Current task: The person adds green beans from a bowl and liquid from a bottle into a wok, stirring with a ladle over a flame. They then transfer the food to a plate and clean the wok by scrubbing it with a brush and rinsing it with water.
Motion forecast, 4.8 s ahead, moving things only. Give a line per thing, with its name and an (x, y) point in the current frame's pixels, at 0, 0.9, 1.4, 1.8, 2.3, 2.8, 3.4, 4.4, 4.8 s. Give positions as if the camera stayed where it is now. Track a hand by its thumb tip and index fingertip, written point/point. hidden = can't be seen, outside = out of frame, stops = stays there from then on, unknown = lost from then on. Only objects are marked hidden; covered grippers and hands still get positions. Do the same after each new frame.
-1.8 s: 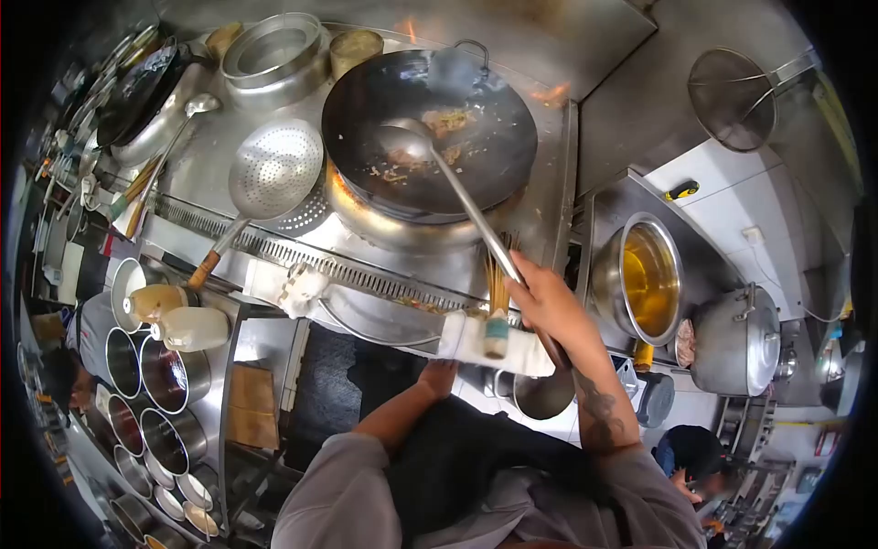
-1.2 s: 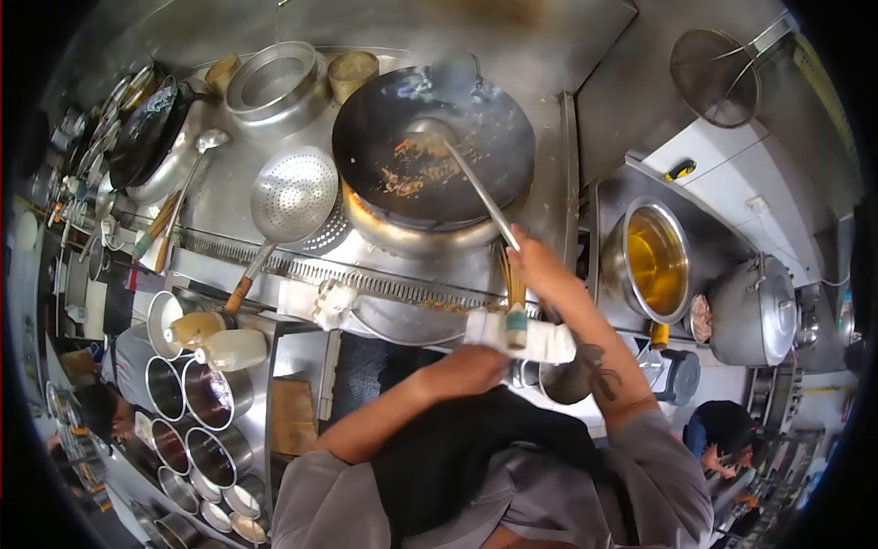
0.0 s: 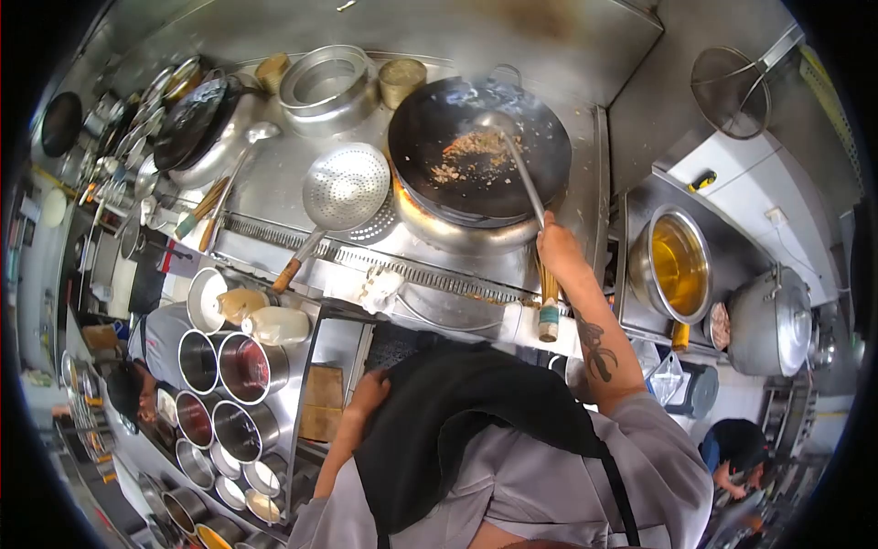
long steel ladle with wooden handle: (525, 178) (528, 195) (506, 200) (503, 195) (515, 208) (546, 208) (575, 203) (578, 224) (540, 190)
small steel bowl: hidden outside outside outside outside (322, 323) (467, 101) (228, 391) outside
green beans: hidden outside outside outside outside (311, 302) (459, 109) (478, 171) (478, 171)
left hand: (388, 381)/(385, 370) (372, 518)/(365, 516) outside outside outside (310, 357)/(306, 346) (435, 132)/(431, 134) (258, 414)/(255, 411) outside
right hand: (543, 233)/(551, 216) (549, 237)/(548, 226) (536, 252)/(537, 245) (543, 234)/(544, 229) (545, 248)/(545, 248) (567, 260)/(565, 255) (581, 248)/(574, 243) (573, 281)/(573, 266) (543, 245)/(539, 234)

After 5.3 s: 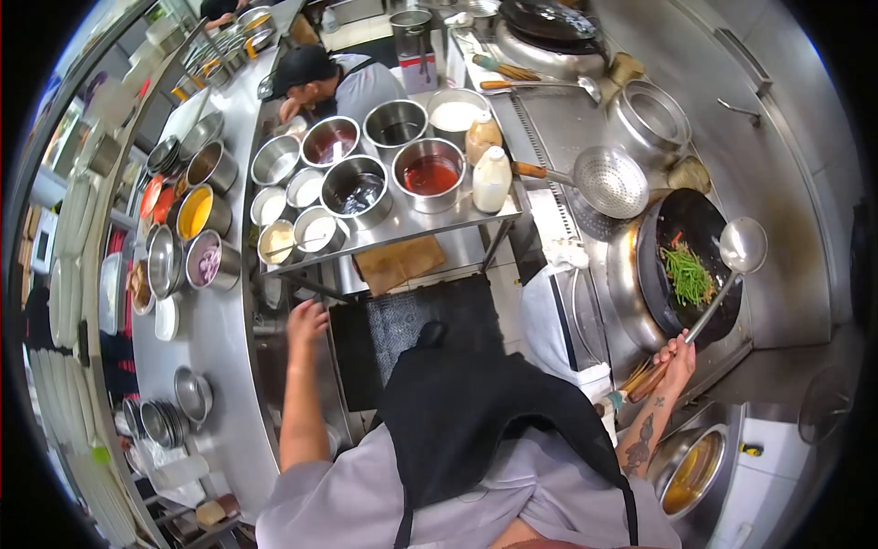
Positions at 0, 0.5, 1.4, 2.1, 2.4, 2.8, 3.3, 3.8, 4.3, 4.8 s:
long steel ladle with wooden handle: (709, 310) (698, 331) (698, 337) (706, 339) (708, 343) (707, 350) (704, 337) (709, 333) (708, 354) (717, 341)
translucent squeeze bottle: (491, 180) (489, 176) (643, 145) (695, 196) (698, 202) (692, 240) (595, 152) (487, 169) (498, 174) (498, 174)
left hand: (315, 307)/(313, 301) (515, 196)/(477, 171) (656, 170)/(658, 135) (711, 220)/(729, 216) (716, 227)/(729, 226) (686, 252)/(709, 224) (622, 178)/(610, 136) (508, 179)/(488, 150) (521, 226)/(515, 195) (571, 263)/(585, 234)
right hand: (684, 335)/(686, 330) (662, 370)/(667, 363) (665, 369)/(669, 360) (680, 375)/(680, 363) (683, 381)/(683, 369) (693, 389)/(690, 374) (695, 382)/(690, 366) (702, 374)/(696, 360) (695, 381)/(692, 372) (686, 374)/(694, 371)

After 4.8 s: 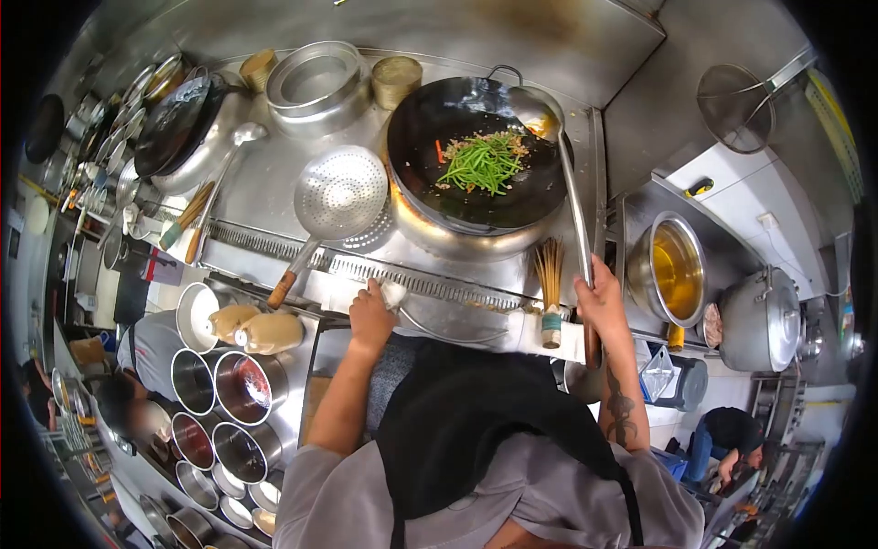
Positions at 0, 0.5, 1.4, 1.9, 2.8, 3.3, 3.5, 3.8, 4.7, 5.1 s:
long steel ladle with wooden handle: (575, 213) (529, 219) (542, 211) (537, 190) (566, 212) (583, 213) (578, 240) (559, 220) (573, 212) (536, 210)
black wok: (479, 154) (479, 154) (478, 153) (480, 154) (469, 196) (484, 181) (485, 168) (480, 164) (477, 159) (478, 152)
green beans: (481, 162) (481, 162) (481, 162) (481, 162) (505, 199) (512, 135) (483, 140) (482, 194) (479, 133) (478, 152)
white cloth: (390, 294) (372, 320) (449, 224) (447, 223) (481, 282) (470, 297) (473, 243) (461, 247) (445, 230) (445, 216)
left hand: (391, 312)/(370, 279) (375, 312)/(380, 305) (436, 199)/(459, 208) (462, 207)/(463, 210) (499, 261)/(503, 263) (492, 278)/(499, 278) (482, 261)/(488, 264) (470, 250)/(477, 254) (459, 226)/(463, 229) (459, 208)/(459, 211)
right hand: (579, 280)/(585, 260) (567, 274)/(566, 254) (570, 273)/(574, 251) (546, 248)/(548, 239) (618, 272)/(616, 247) (629, 273)/(622, 247) (639, 301)/(630, 270) (608, 273)/(596, 253) (623, 268)/(622, 246) (587, 252)/(582, 243)

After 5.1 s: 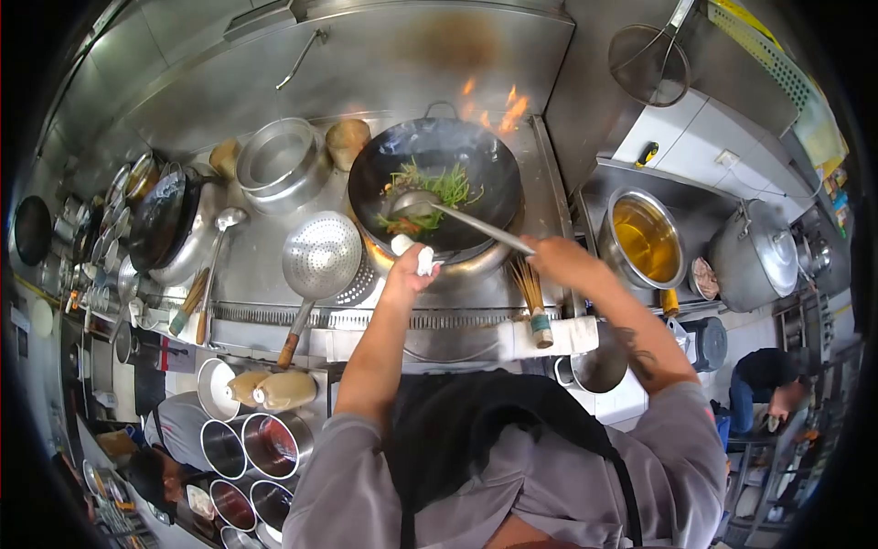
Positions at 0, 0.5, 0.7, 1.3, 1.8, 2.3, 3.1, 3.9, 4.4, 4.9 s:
long steel ladle with wooden handle: (480, 225) (494, 258) (509, 231) (497, 237) (502, 178) (491, 215) (503, 218) (505, 194) (500, 207) (495, 222)
black wok: (435, 189) (439, 211) (442, 210) (439, 214) (434, 192) (431, 205) (445, 207) (437, 189) (433, 190) (432, 198)
green beans: (432, 189) (433, 206) (430, 212) (416, 233) (434, 188) (430, 214) (442, 180) (427, 188) (421, 202) (433, 215)
white cloth: (414, 254) (431, 294) (429, 277) (425, 271) (412, 255) (430, 282) (423, 281) (417, 256) (418, 255) (423, 266)
left hand: (423, 243)/(423, 246) (438, 276)/(444, 279) (435, 274)/(439, 276) (427, 263)/(435, 267) (419, 244)/(422, 246) (433, 270)/(438, 271) (426, 272)/(434, 276) (424, 245)/(426, 248) (425, 244)/(427, 246) (429, 259)/(433, 261)
right hand: (535, 247)/(531, 241) (572, 291)/(559, 268) (554, 274)/(548, 256) (553, 279)/(544, 264) (540, 227)/(541, 207) (541, 257)/(536, 239) (561, 268)/(556, 241) (541, 241)/(542, 222) (539, 251)/(534, 237) (538, 265)/(535, 249)

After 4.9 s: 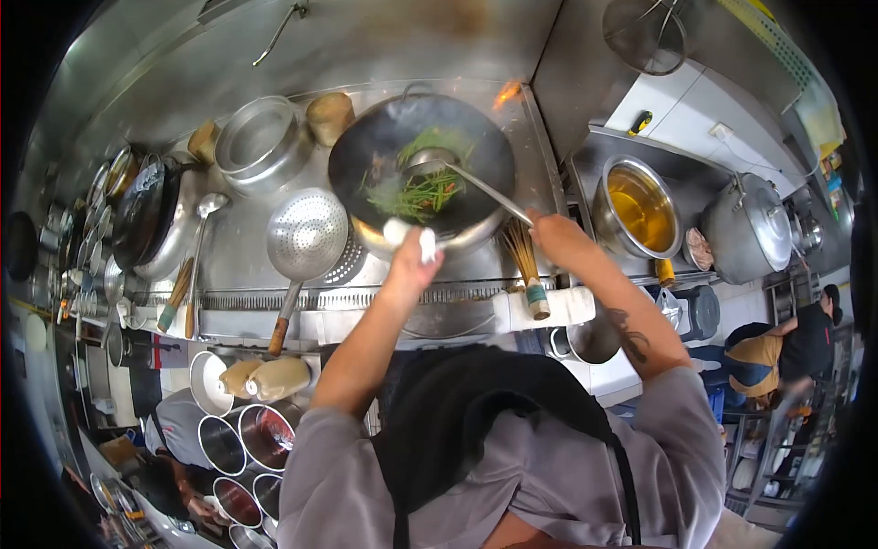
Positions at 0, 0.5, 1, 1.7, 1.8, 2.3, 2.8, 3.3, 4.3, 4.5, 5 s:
long steel ladle with wooden handle: (488, 191) (492, 225) (498, 232) (483, 145) (461, 167) (482, 187) (490, 181) (489, 205) (489, 233) (483, 213) (473, 236)
black wok: (421, 167) (424, 196) (432, 186) (422, 160) (422, 159) (418, 192) (432, 187) (430, 179) (420, 179) (421, 179) (412, 187)
green beans: (423, 185) (420, 182) (437, 182) (429, 157) (428, 160) (424, 194) (436, 154) (417, 193) (410, 182) (404, 181) (397, 183)
white cloth: (414, 239) (420, 264) (421, 269) (403, 228) (404, 227) (422, 265) (425, 293) (413, 247) (402, 250) (400, 237) (397, 256)
left hand: (420, 232)/(424, 233) (426, 243)/(432, 244) (423, 248)/(431, 251) (410, 216)/(412, 218) (410, 215)/(412, 216) (424, 241)/(433, 245) (426, 270)/(434, 273) (416, 242)/(423, 245) (415, 244)/(419, 243) (406, 237)/(412, 241) (403, 235)/(407, 236)
right hand: (535, 234)/(531, 217) (563, 261)/(550, 237) (573, 267)/(559, 240) (514, 191)/(518, 178) (499, 202)/(502, 190) (546, 233)/(542, 212) (540, 229)/(539, 209) (539, 249)/(533, 233) (570, 281)/(562, 252) (537, 262)/(530, 240) (543, 278)/(535, 251)

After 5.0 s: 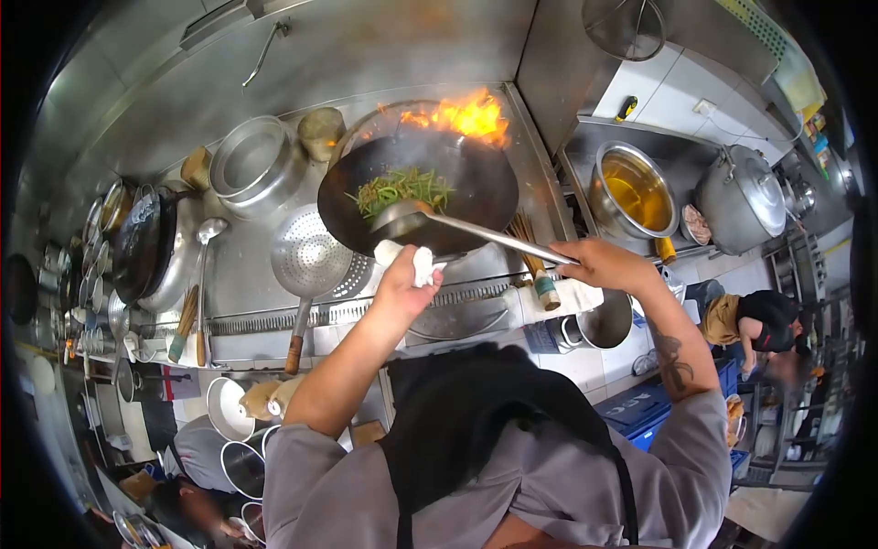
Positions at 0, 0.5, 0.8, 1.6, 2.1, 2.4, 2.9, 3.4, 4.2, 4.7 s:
long steel ladle with wooden handle: (483, 233) (486, 174) (478, 168) (473, 212) (499, 205) (514, 220) (537, 171) (523, 260) (669, 392) (667, 512)
black wok: (417, 192) (415, 171) (411, 165) (413, 181) (440, 191) (433, 184) (443, 182) (468, 200) (656, 300) (683, 437)
green beans: (402, 189) (409, 169) (408, 168) (435, 191) (445, 158) (430, 196) (433, 168) (460, 194) (672, 301) (705, 449)
white cloth: (409, 261) (397, 241) (402, 233) (407, 246) (427, 277) (425, 257) (414, 265) (425, 284) (566, 357) (621, 439)
left hand: (413, 239)/(417, 240) (408, 232)/(409, 232) (409, 221)/(410, 223) (417, 242)/(421, 244) (426, 258)/(434, 260) (425, 239)/(433, 241) (426, 253)/(429, 253) (438, 276)/(441, 279) (577, 362)/(577, 366) (626, 443)/(624, 446)
right hand: (555, 266)/(544, 242) (524, 237)/(527, 215) (486, 203)/(492, 201) (542, 256)/(536, 234) (562, 239)/(557, 222) (576, 250)/(571, 237) (558, 238)/(560, 208) (543, 272)/(529, 275) (668, 430)/(659, 414) (648, 536)/(651, 528)

